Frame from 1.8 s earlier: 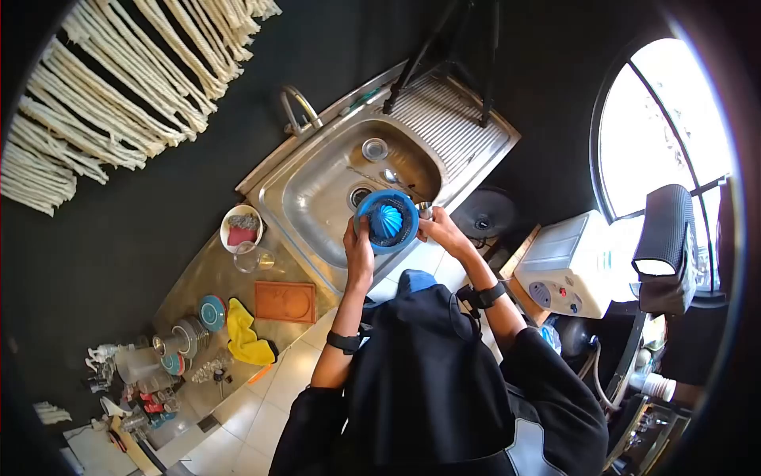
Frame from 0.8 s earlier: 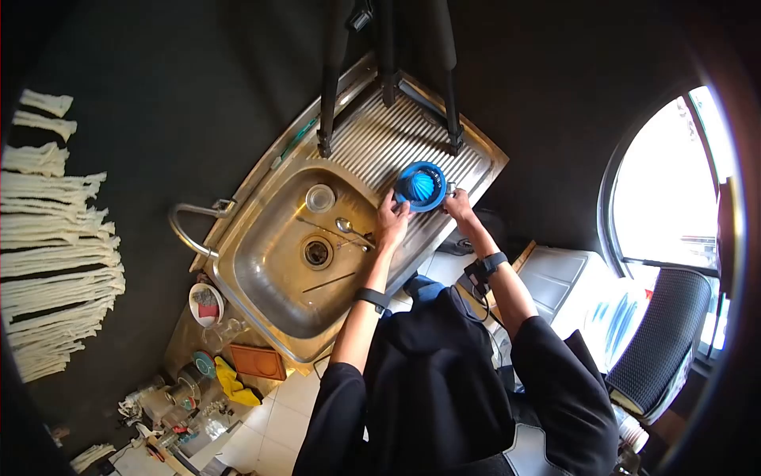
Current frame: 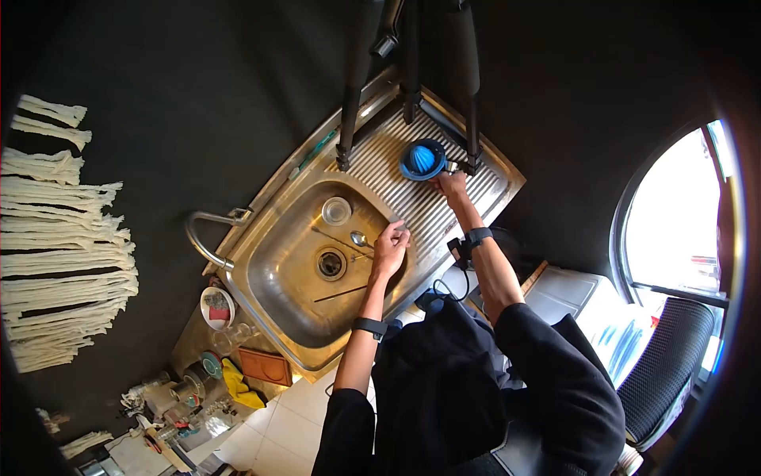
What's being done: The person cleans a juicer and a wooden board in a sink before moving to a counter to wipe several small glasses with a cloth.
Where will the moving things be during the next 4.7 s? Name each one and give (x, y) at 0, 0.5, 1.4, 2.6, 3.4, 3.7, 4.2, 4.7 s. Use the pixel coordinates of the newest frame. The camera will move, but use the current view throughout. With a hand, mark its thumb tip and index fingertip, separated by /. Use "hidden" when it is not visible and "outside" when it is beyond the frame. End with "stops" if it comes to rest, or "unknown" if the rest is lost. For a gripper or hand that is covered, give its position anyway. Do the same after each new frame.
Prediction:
blue citrus juicer: (422, 159) (475, 207) (498, 197) (479, 206) (457, 212) stops
small steel jigger: (452, 168) (504, 209) (525, 193) (500, 184) (481, 194) (481, 195) (503, 178) (503, 184)
wide steel cup: hidden hidden hidden (457, 209) (449, 236) (449, 236) (448, 237) hidden
left hand: (409, 231)/(404, 221) (423, 233)/(418, 220) (427, 239)/(423, 227) (460, 247)/(446, 225) (460, 239)/(431, 207) (458, 239)/(433, 206) (456, 242)/(432, 210) (452, 241)/(425, 210)
right hand: (433, 173)/(436, 179) (491, 213)/(491, 219) (516, 200)/(516, 205) (491, 189)/(501, 186) (482, 198)/(482, 188) (476, 206)/(478, 197) (494, 185)/(505, 184) (501, 194)/(518, 184)

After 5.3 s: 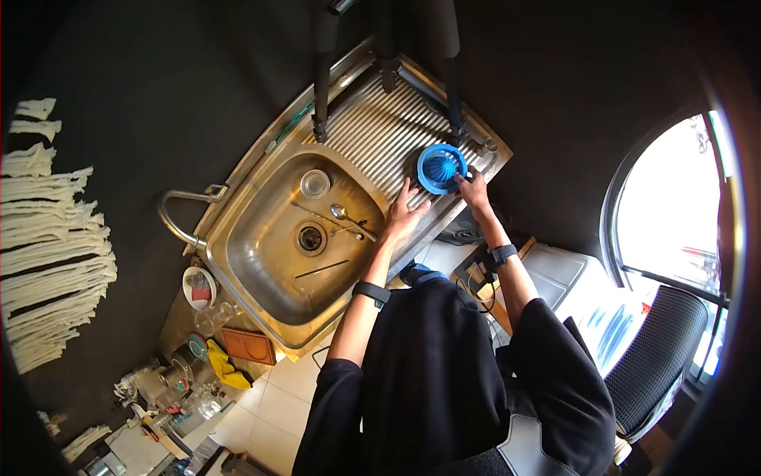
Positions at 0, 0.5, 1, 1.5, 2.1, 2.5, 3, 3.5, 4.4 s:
clear plastic cup: (315, 183) (315, 183) (315, 183) (312, 184) (312, 186) (318, 190) (401, 184) (483, 157) (395, 126)
steel tumbler: hidden hidden hidden hidden hidden hidden (393, 187) (467, 158) (393, 132)
left hand: (427, 202)/(405, 177) (426, 215)/(410, 193) (359, 259)/(351, 244) (326, 307)/(318, 296) (320, 301)/(311, 290) (333, 299)/(322, 287) (355, 266)/(347, 252) (413, 208)/(406, 193) (399, 228)/(394, 215)
right hand: (456, 173)/(464, 167) (446, 167)/(454, 164) (395, 223)/(402, 225) (311, 201)/(299, 176) (315, 204)/(303, 179) (319, 206)/(306, 180) (392, 200)/(392, 169) (472, 172)/(480, 138) (391, 141)/(388, 109)

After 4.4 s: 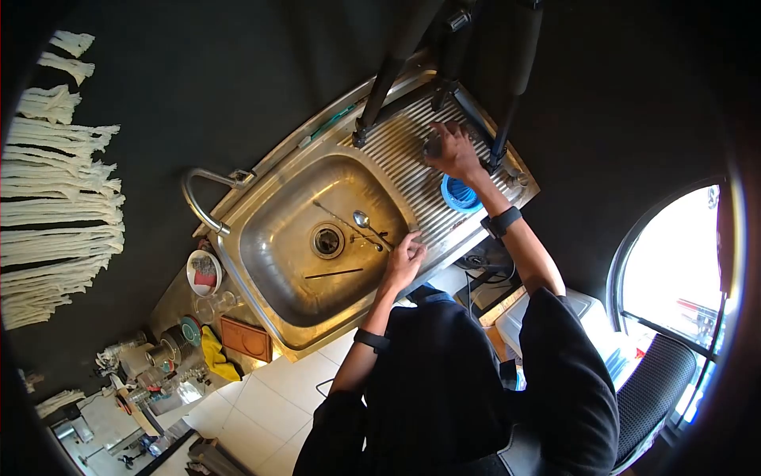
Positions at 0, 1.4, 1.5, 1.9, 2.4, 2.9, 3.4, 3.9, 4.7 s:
blue citrus juicer: (461, 193) (461, 193) (461, 193) (461, 193) (461, 193) (461, 193) (461, 193) (465, 188) (449, 221)
small steel jigger: (515, 178) (515, 178) (515, 178) (515, 178) (515, 178) (515, 178) (508, 186) (516, 189) (505, 195)
clear plastic cup: (438, 145) (406, 176) (406, 177) (409, 182) (403, 185) (434, 148) stops
left hand: (425, 246)/(421, 233) (416, 252)/(411, 240) (418, 253)/(414, 240) (422, 255)/(418, 241) (422, 253)/(418, 241) (426, 255)/(421, 241) (424, 254)/(419, 239) (451, 207)/(444, 200) (427, 233)/(430, 236)
right hand: (432, 159)/(434, 126) (404, 195)/(401, 165) (403, 196)/(399, 167) (407, 200)/(399, 169) (408, 208)/(395, 173) (433, 165)/(432, 134) (501, 187)/(511, 173) (514, 188)/(524, 179) (509, 197)/(519, 188)

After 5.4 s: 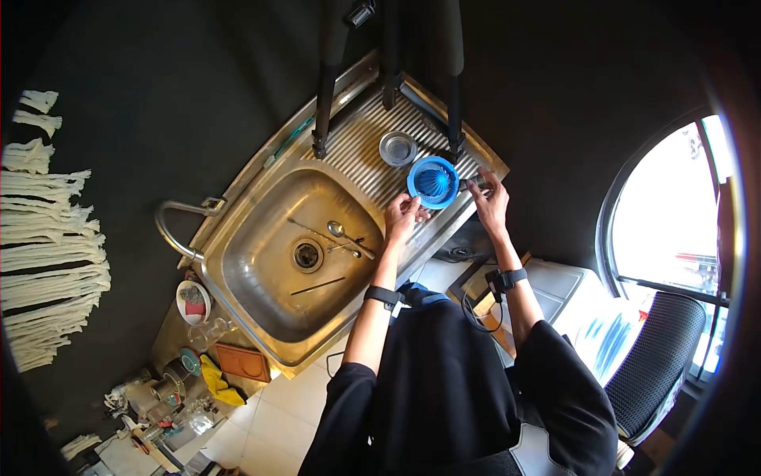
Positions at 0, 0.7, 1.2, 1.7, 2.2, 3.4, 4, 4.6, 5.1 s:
small steel jigger: (473, 183) (414, 149) (400, 143) stops
reddish-brown wooden board: (243, 362) (243, 362) (243, 362) (243, 362) (243, 362) (244, 399) (367, 281) (375, 257) (375, 252)
left hand: (420, 196)/(421, 200) (398, 208)/(399, 208) (380, 243)/(380, 240) (336, 293)/(341, 294) (274, 375)/(277, 371) (224, 405)/(226, 384) (350, 289)/(351, 281) (352, 267)/(351, 263) (351, 266)/(353, 263)
right hand: (473, 183)/(482, 172) (412, 154)/(413, 137) (394, 152)/(394, 130) (311, 227)/(329, 227) (290, 350)/(282, 340) (260, 424)/(246, 386) (394, 321)/(391, 272) (419, 205)/(421, 155) (443, 174)/(447, 161)

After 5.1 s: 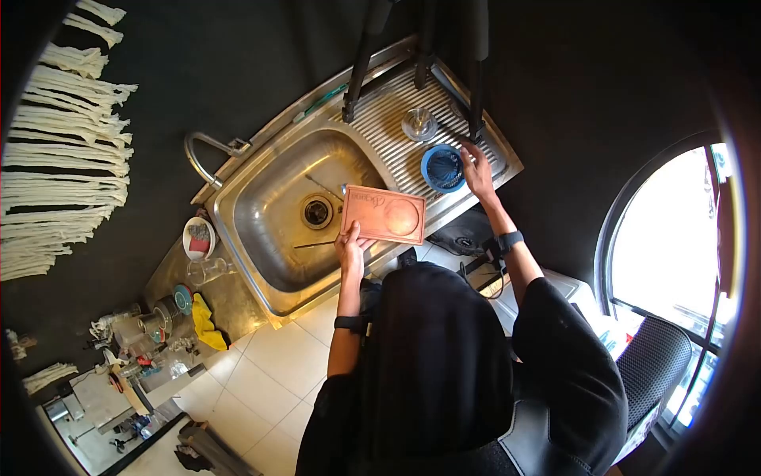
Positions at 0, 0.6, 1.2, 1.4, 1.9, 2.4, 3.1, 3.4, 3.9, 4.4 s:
blue citrus juicer: (444, 169) (442, 169) (463, 184) (457, 182) (450, 171) (453, 175) (444, 165) (443, 160) (437, 163) (432, 159)
wide steel cup: hidden hidden (447, 184) hidden hidden hidden hidden hidden (454, 144) hidden
reddish-brown wooden board: (383, 215) (376, 220) (412, 187) (425, 180) (422, 172) (420, 162) (424, 142) (424, 135) stops
left hand: (357, 222)/(360, 222) (351, 227)/(352, 227) (394, 201)/(391, 196) (412, 193)/(409, 191) (407, 181)/(396, 181) (400, 168)/(388, 156) (411, 153)/(392, 135) (417, 147)/(396, 132) (431, 164)/(410, 155) unknown
right hand: (458, 153)/(465, 144) (456, 159)/(460, 156) (479, 179)/(480, 172) (475, 175)/(479, 171) (470, 169)/(475, 162) (473, 169)/(475, 157) (464, 170)/(471, 160) (461, 165)/(467, 160) (467, 162)/(479, 157) (453, 169)/(461, 165)

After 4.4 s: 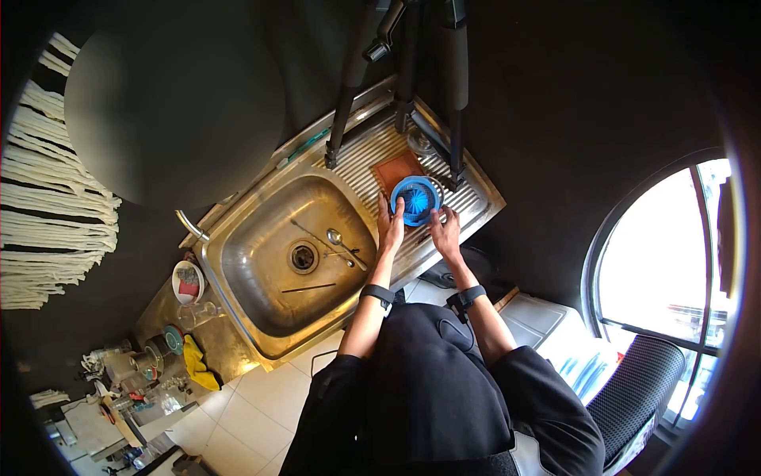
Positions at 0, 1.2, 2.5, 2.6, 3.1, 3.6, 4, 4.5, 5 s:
black and steel bottle pourer: hidden hidden (181, 392) (181, 392) (181, 392) (179, 389) (183, 391) (216, 401) (260, 393)
right hand: (435, 212)/(443, 207) (422, 232)/(415, 219) (214, 391)/(208, 381) (209, 390)/(202, 377) (200, 377)/(197, 371) (186, 400)/(183, 392) (188, 402)/(188, 398) (245, 410)/(253, 411) (300, 390)/(303, 389)

